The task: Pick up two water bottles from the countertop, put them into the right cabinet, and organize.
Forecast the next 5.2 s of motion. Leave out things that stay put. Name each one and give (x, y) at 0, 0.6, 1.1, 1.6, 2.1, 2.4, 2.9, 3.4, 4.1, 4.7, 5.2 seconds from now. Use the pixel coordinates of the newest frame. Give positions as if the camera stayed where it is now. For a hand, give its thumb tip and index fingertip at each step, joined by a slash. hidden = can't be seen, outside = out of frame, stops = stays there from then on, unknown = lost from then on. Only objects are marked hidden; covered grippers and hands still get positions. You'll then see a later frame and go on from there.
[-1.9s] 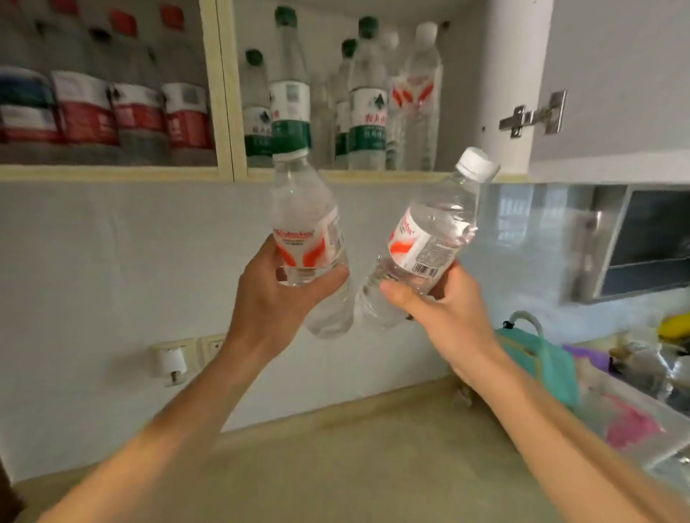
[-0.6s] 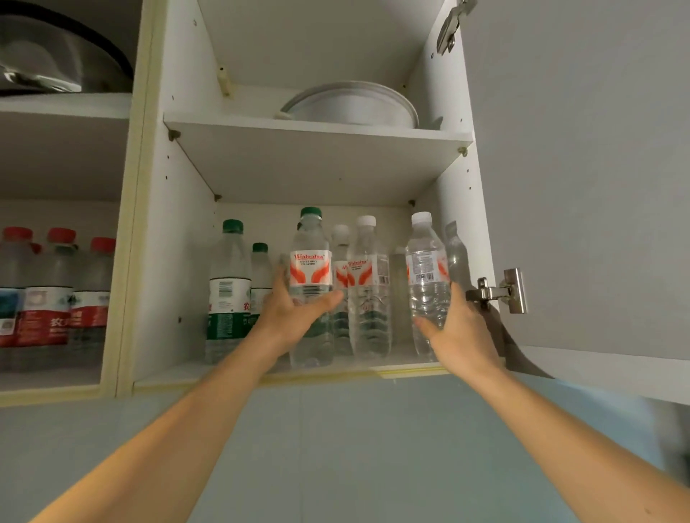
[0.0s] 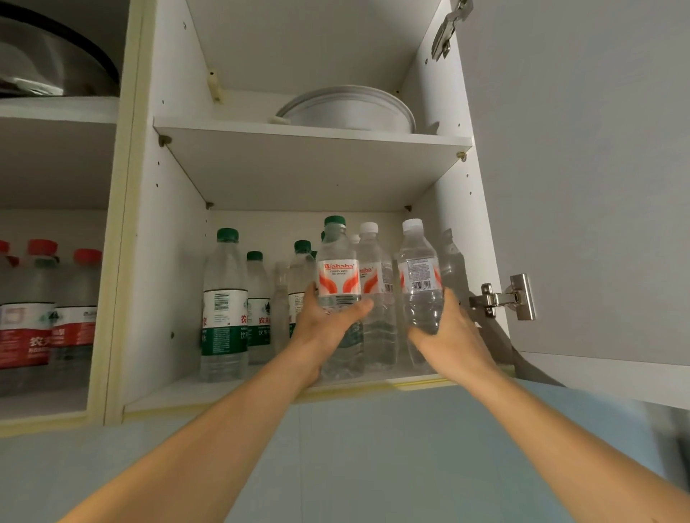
green-capped bottle with red and white label: (340, 299) (374, 297) (374, 295) (374, 295) (374, 295) (374, 295) (374, 295) (374, 295) (374, 295) (354, 299) (311, 298)
white-capped bottle with red and white label: (420, 291) (439, 291) stops
green-label water bottle: (224, 305) (224, 305) (224, 305) (225, 305) (217, 307) (210, 310) (206, 311) (204, 312) (205, 302) stops
green-label water bottle: (302, 297) (302, 297) (302, 297) (301, 302) (286, 304) (273, 305) (259, 306) (246, 308) stops
green-label water bottle: (352, 269) (352, 269) (352, 269) (352, 269) (352, 269) (352, 269) (352, 269) (352, 269) (352, 269) (360, 284) (367, 298)
left hand: (371, 297)/(340, 283) (405, 298)/(360, 281) (371, 287)/(334, 248) (262, 322)/(218, 239) (238, 332)/(241, 257) (234, 332)/(234, 261) (215, 329)/(224, 260) (208, 326)/(215, 254) (297, 264)/(280, 246) (369, 289)/(346, 274) (326, 300)/(313, 278)
right hand: (405, 323)/(436, 287) (425, 325)/(465, 283) (404, 325)/(423, 285) (288, 316)/(309, 278) (270, 320)/(293, 302) (257, 320)/(274, 304) (248, 330)/(259, 310) (238, 331)/(246, 317) (355, 269)/(358, 243) (378, 309)/(365, 293) (377, 327)/(370, 310)

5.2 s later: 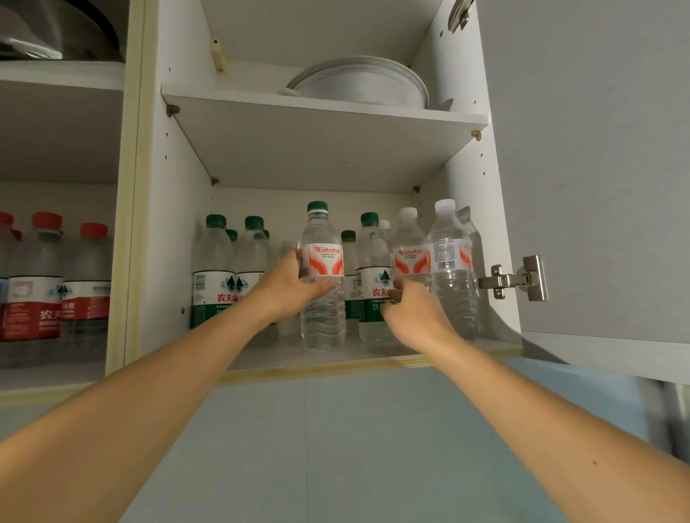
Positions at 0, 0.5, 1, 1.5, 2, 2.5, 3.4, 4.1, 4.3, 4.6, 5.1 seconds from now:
green-capped bottle with red and white label: (321, 277) (312, 278) (307, 283) (294, 283) (294, 283) (296, 284) (296, 272) stops
white-capped bottle with red and white label: (453, 272) (453, 272) (453, 272) (453, 272) (453, 272) (453, 272) (456, 267) (443, 274) (442, 273) (436, 274) (436, 278)
green-label water bottle: (374, 278) (365, 279) (337, 281) (334, 283) (328, 283) stops
white-capped bottle with red and white label: hidden (384, 272) (384, 272) (384, 272) (384, 272) (384, 272) (384, 272) (402, 279) (402, 279) (395, 279) (381, 282)
left hand: (338, 278)/(323, 257) (328, 288)/(290, 218) (320, 285)/(322, 222) (307, 284)/(309, 233) (304, 285)/(304, 228) (313, 275)/(304, 224) (389, 235)/(379, 208) (426, 246)/(408, 214) (418, 244)/(409, 213) (409, 244)/(394, 212) (400, 245)/(378, 216)
right hand: (387, 307)/(380, 290) (352, 297)/(362, 290) (332, 308)/(331, 295) (333, 307)/(333, 296) (326, 309)/(326, 297) (335, 292)/(340, 281) (447, 303)/(420, 250) (452, 306)/(433, 246) (444, 307)/(439, 248) (434, 307)/(441, 249) (434, 306)/(459, 257)

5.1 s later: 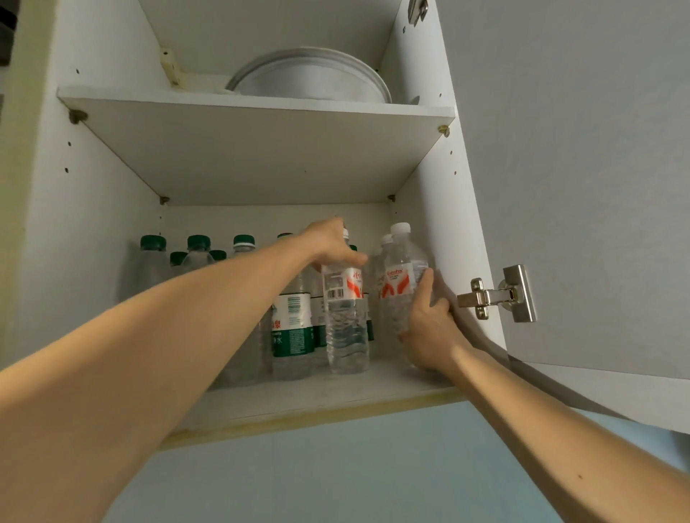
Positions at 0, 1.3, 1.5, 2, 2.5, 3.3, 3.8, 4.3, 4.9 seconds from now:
white-capped bottle with red and white label: (406, 297) (393, 296) (362, 297) (290, 302) (283, 303) (295, 301) (294, 302) (302, 301) (390, 292)
white-capped bottle with red and white label: (345, 304) (329, 302) stops
white-capped bottle with red and white label: (381, 293) (381, 293) (381, 293) (394, 297) (396, 295) (376, 296) (363, 297) (357, 297) (357, 297)
left hand: (367, 260)/(345, 228) (369, 255)/(345, 230) (376, 282)/(351, 253) (303, 285)/(299, 270) (297, 287)/(295, 272) (310, 286)/(304, 272) (308, 286)/(305, 268) (322, 286)/(311, 272) (362, 283)/(340, 257)
right hand: (410, 329)/(436, 271) (387, 341)/(406, 266) (353, 344)/(367, 269) (385, 305)/(400, 290) (382, 304)/(412, 276) (354, 314)/(394, 283) (349, 325)/(362, 303) (331, 316)/(344, 275) (380, 336)/(400, 237)

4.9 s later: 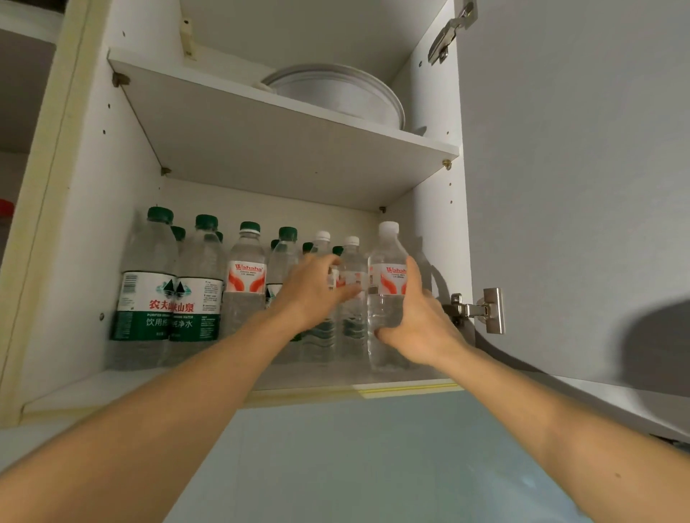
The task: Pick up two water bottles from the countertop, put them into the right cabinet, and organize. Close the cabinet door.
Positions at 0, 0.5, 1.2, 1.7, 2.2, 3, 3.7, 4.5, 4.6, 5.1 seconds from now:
white-capped bottle with red and white label: (388, 295) (402, 298) (401, 299) (392, 300) (389, 300) (396, 290) (396, 290) (396, 290) (396, 290) hidden
gray cabinet door: (580, 205) (580, 205) (580, 205) (580, 205) (580, 205) (580, 205) (580, 205) outside outside outside
left hand: (365, 284)/(344, 258) (326, 328)/(333, 260) (323, 327)/(332, 263) (323, 328)/(331, 263) (323, 328)/(332, 263) (325, 294)/(309, 261) (625, 154)/(557, 149) unknown
right hand: (375, 332)/(404, 250) (421, 344)/(401, 271) (412, 326)/(379, 261) (407, 327)/(382, 264) (401, 338)/(387, 265) (376, 322)/(382, 286) unknown

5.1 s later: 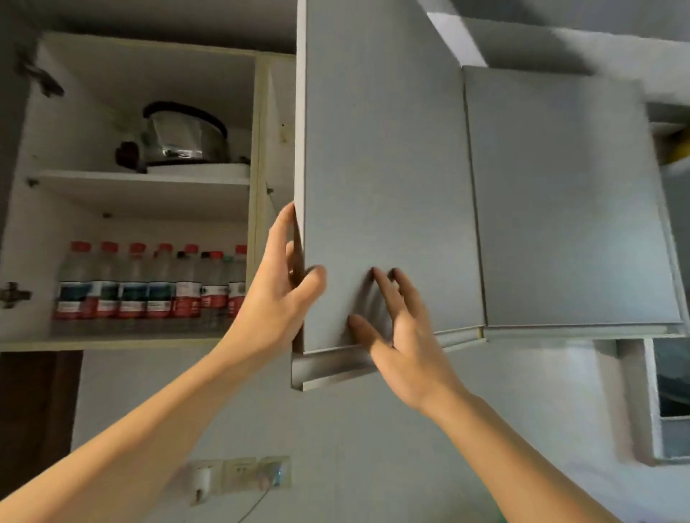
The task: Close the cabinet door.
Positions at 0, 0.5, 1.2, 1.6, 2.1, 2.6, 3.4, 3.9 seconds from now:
gray cabinet door: (386, 189) (357, 200) (357, 227) (183, 171) stops
gray cabinet door: (13, 140) (13, 140) (13, 140) (13, 140) (13, 140) outside (55, 183) (116, 198)
left hand: (320, 272)/(314, 208) (278, 290)/(245, 242) (274, 301)/(252, 254) (171, 283)/(167, 263) outside outside (40, 255)/(34, 207) (182, 286)/(165, 252)
right hand: (352, 317)/(375, 265) (285, 328)/(311, 284) (294, 336)/(313, 299) (236, 322)/(256, 290) outside outside (68, 278)/(95, 223) (222, 296)/(238, 263)

